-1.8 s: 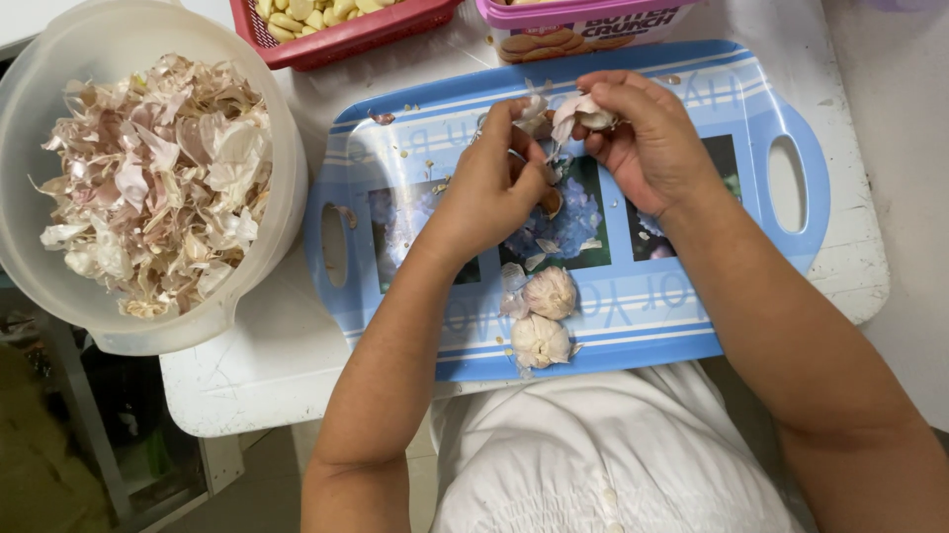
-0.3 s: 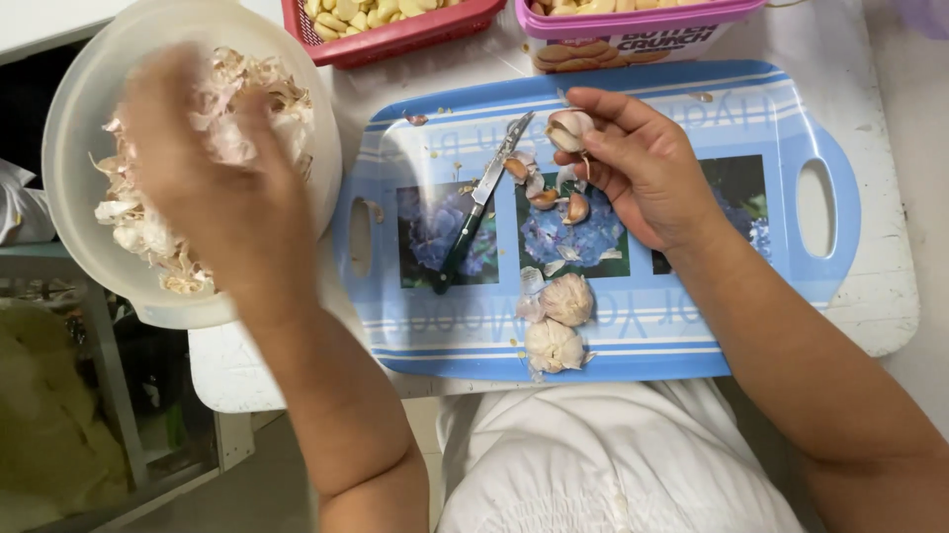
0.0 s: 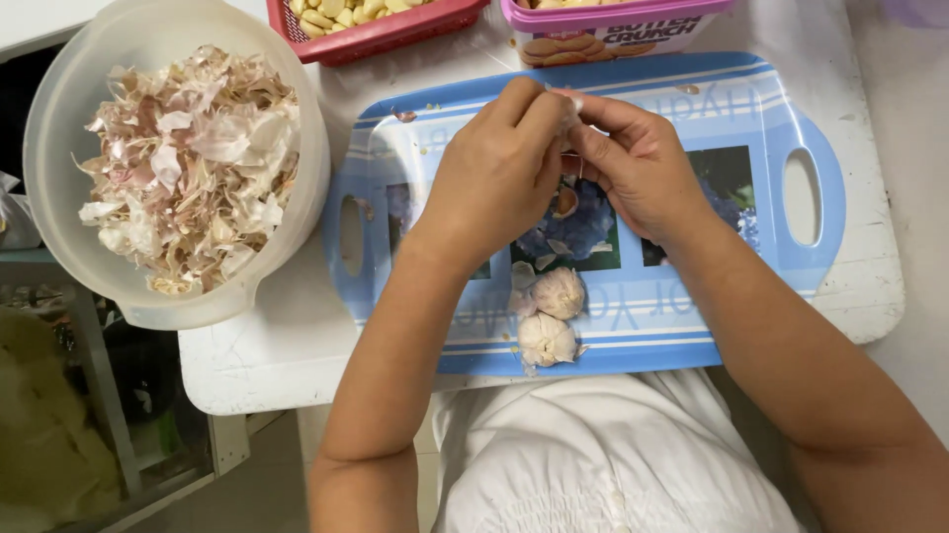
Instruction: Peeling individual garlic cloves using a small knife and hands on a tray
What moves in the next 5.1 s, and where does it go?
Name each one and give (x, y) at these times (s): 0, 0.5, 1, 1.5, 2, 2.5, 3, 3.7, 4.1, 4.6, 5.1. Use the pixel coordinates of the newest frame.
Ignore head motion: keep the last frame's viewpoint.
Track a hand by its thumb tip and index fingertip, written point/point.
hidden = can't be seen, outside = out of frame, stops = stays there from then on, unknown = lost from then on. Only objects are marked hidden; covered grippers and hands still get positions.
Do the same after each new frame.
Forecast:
garlic clove cluster: (568, 118) (543, 141) (554, 143) (580, 116) (558, 125) (548, 140) (549, 144) (556, 138) (550, 141) stops
left hand: (551, 131)/(561, 113) (517, 128)/(534, 97) (530, 123)/(526, 97) (543, 149)/(538, 105) (541, 134)/(530, 80) (533, 148)/(532, 83) (519, 139)/(531, 98) (545, 145)/(539, 85) (539, 154)/(550, 91) (542, 148)/(545, 95) (533, 133)/(520, 79)
right hand: (577, 131)/(557, 96) (558, 139)/(537, 121) (562, 137)/(545, 119) (594, 109)/(582, 97) (561, 134)/(555, 107) (547, 150)/(544, 119) (542, 154)/(537, 127) (555, 149)/(549, 126) (550, 155)/(544, 127) (550, 156)/(540, 135) (555, 142)/(547, 117)

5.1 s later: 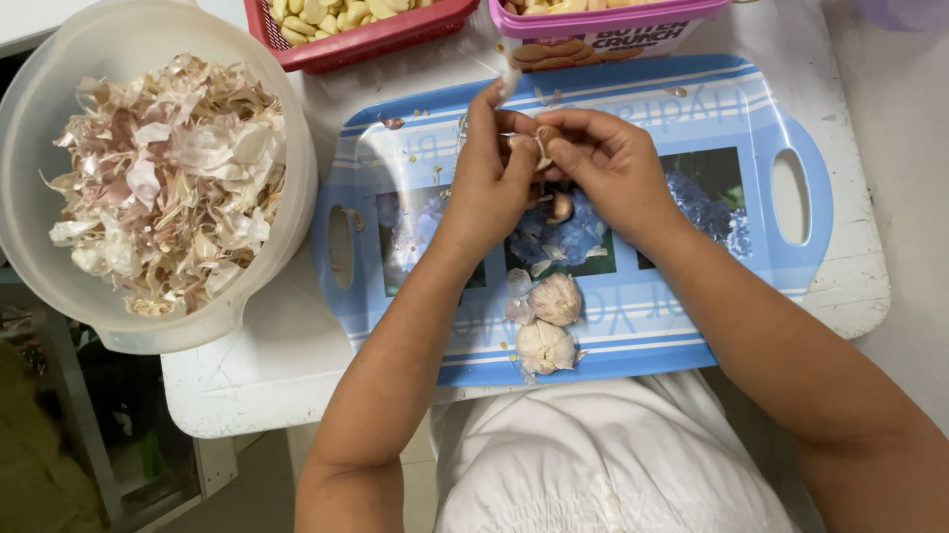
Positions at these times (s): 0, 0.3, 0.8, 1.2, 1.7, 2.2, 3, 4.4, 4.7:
garlic clove cluster: (540, 148) (561, 121) (561, 122) (546, 134) (557, 138) (557, 133) (549, 132) (542, 139) (538, 144)
left hand: (526, 138)/(512, 85) (524, 133)/(498, 77) (560, 143)/(533, 76) (544, 137)/(533, 77) (553, 146)/(529, 62) (548, 142)/(500, 58) (308, 65)/(208, 39) (531, 158)/(514, 66) (526, 161)/(523, 69)
right hand: (549, 147)/(540, 123) (583, 114)/(574, 85) (566, 125)/(573, 110) (555, 135)/(550, 126) (567, 141)/(554, 124) (561, 141)/(554, 121) (595, 109)/(595, 92) (541, 152)/(535, 114) (531, 159)/(527, 124)

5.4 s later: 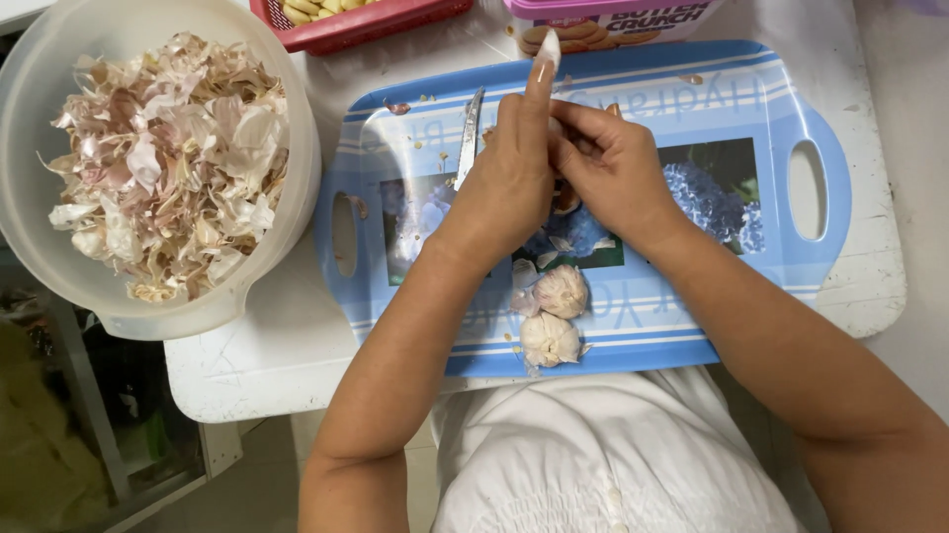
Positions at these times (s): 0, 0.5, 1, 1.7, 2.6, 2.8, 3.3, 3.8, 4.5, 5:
garlic clove cluster: (558, 136) (553, 130) (541, 134) (567, 128) (551, 130) (546, 133) (574, 108) (559, 120) (563, 125) (560, 139)
left hand: (552, 153)/(544, 63) (552, 143)/(544, 57) (523, 119)/(514, 58) (547, 132)/(541, 53) (545, 156)/(545, 65) (541, 139)/(542, 61) (541, 135)/(527, 55) (540, 131)/(522, 55) (546, 154)/(552, 64) (549, 163)/(563, 72)
right hand: (545, 133)/(533, 104) (545, 135)/(536, 104) (551, 131)/(534, 118) (587, 121)/(553, 100) (556, 128)/(555, 117) (550, 139)/(557, 130) (597, 93)/(584, 83) (568, 118)/(556, 97) (571, 114)/(571, 106) (561, 121)/(569, 122)

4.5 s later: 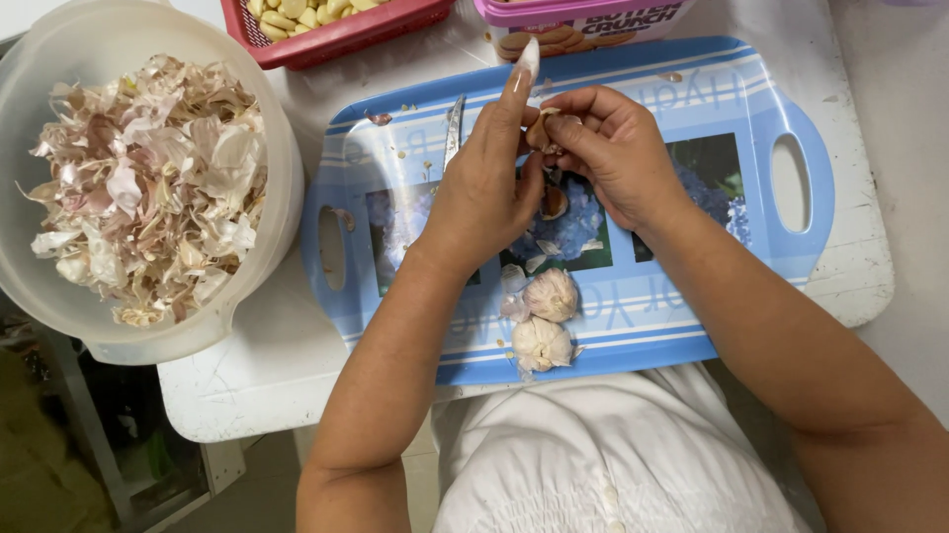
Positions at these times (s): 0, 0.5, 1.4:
garlic clove cluster: (544, 130) (541, 144) (539, 153)
right hand: (550, 120)/(550, 111) (541, 127)/(549, 128) (536, 129)/(544, 134)

